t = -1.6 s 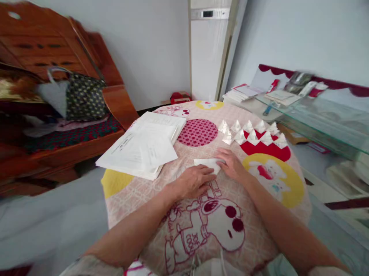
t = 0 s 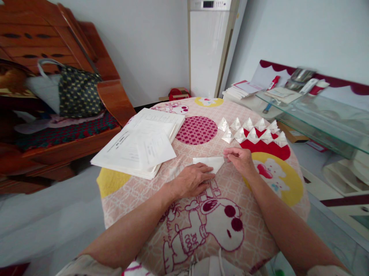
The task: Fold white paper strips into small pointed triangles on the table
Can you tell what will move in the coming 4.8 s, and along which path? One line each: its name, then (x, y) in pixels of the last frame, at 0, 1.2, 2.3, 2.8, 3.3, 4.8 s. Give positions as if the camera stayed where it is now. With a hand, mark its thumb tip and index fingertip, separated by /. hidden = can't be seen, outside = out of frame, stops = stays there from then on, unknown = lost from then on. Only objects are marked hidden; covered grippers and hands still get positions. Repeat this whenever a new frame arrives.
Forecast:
left hand: (209, 186)/(215, 178) (209, 187)/(216, 178) (208, 187)/(216, 177) (209, 176)/(215, 166) (208, 181)/(213, 171) (209, 180)/(215, 172)
right hand: (228, 155)/(223, 152) (217, 159)/(214, 158) (216, 165)/(216, 171) (215, 168)/(215, 172) (222, 168)/(219, 173) (226, 158)/(225, 158)

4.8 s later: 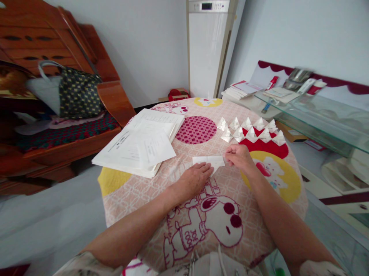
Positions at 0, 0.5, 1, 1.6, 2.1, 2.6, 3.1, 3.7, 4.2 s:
left hand: (209, 178)/(214, 170) (207, 177)/(209, 166) (197, 166)/(192, 169) (200, 163)/(204, 163) (204, 164)/(201, 167) (203, 164)/(202, 166) (201, 163)/(201, 166) (193, 160)/(192, 163) (191, 159)/(190, 163)
right hand: (225, 156)/(224, 157) (212, 162)/(211, 164) (213, 163)/(211, 164) (215, 159)/(214, 151) (211, 163)/(208, 147) (211, 163)/(205, 144) (216, 154)/(215, 148) (220, 152)/(222, 155) (220, 151)/(222, 155)

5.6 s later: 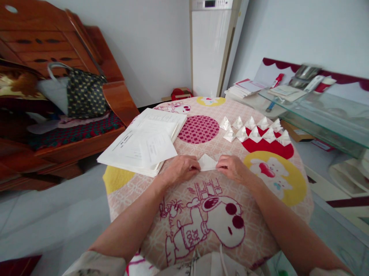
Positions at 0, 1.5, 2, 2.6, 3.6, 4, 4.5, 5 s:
left hand: (197, 170)/(199, 173) (196, 165)/(193, 166) (196, 165)/(194, 166) (199, 168)/(209, 167) (204, 170)/(213, 169) (202, 169)/(212, 169) (201, 169)/(211, 169) (199, 169)/(200, 174)

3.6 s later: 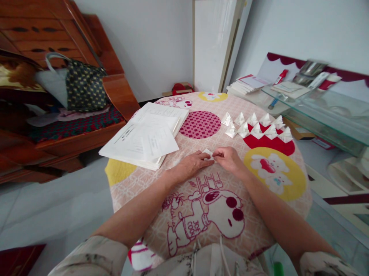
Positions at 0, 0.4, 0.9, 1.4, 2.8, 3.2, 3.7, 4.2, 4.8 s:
folded white paper: (209, 154) (209, 155) (212, 156) (208, 156) (211, 152) (213, 162) (217, 161) (215, 158) (209, 159)
left hand: (205, 164)/(214, 164) (204, 164)/(213, 164) (202, 164)/(212, 164) (200, 164)/(201, 169) (204, 162)/(206, 158) (206, 171)/(210, 165) (198, 160)/(196, 157) (206, 160)/(204, 157) (208, 164)/(206, 161)
right hand: (217, 158)/(212, 159) (217, 161)/(213, 161) (221, 155)/(218, 155) (217, 161)/(212, 160) (217, 160)/(221, 164) (216, 171)/(220, 176) (221, 170)/(224, 176) (217, 167)/(217, 173) (217, 168)/(211, 160)

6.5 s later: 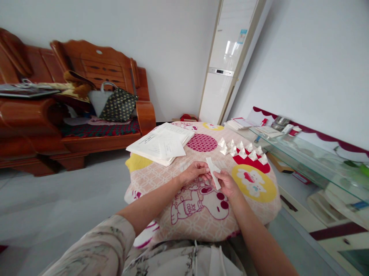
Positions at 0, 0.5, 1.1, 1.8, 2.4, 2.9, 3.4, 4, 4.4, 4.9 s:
folded white paper: (213, 172) (214, 172) (211, 173) (213, 173) (210, 170) (206, 166) (210, 173) (211, 170) stops
left hand: (212, 171)/(211, 173) (212, 171)/(211, 173) (212, 173)/(209, 175) (213, 173)/(211, 175) (209, 169)/(205, 168) (205, 164)/(203, 166) (209, 170)/(209, 172) (214, 174)/(211, 168) (212, 171)/(211, 169) (212, 170)/(209, 171)
right hand: (212, 173)/(213, 175) (212, 171)/(210, 175) (212, 170)/(210, 173) (213, 170)/(211, 174) (213, 169)/(215, 177) (215, 170)/(214, 162) (215, 169)/(213, 170) (215, 170)/(215, 170) (214, 170)/(214, 171) (213, 169)/(214, 173)

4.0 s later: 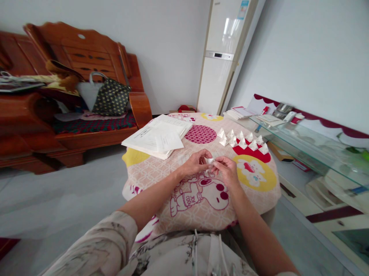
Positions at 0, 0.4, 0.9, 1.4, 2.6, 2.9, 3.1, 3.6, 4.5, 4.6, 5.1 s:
left hand: (213, 166)/(210, 160) (211, 163)/(210, 161) (211, 162)/(208, 163) (210, 164)/(209, 165) (209, 161)/(207, 164) (209, 159)/(206, 164) (209, 163)/(205, 167) (202, 156)/(200, 157) (210, 166)/(210, 163) (210, 164)/(209, 165) (209, 167)/(209, 167)
right hand: (214, 162)/(214, 162) (213, 161)/(213, 163) (212, 161)/(213, 165) (212, 162)/(213, 167) (211, 163)/(211, 166) (220, 159)/(219, 161) (223, 158)/(223, 160) (221, 163)/(221, 165) (214, 163)/(213, 161) (214, 163)/(213, 162) (213, 166)/(211, 167)

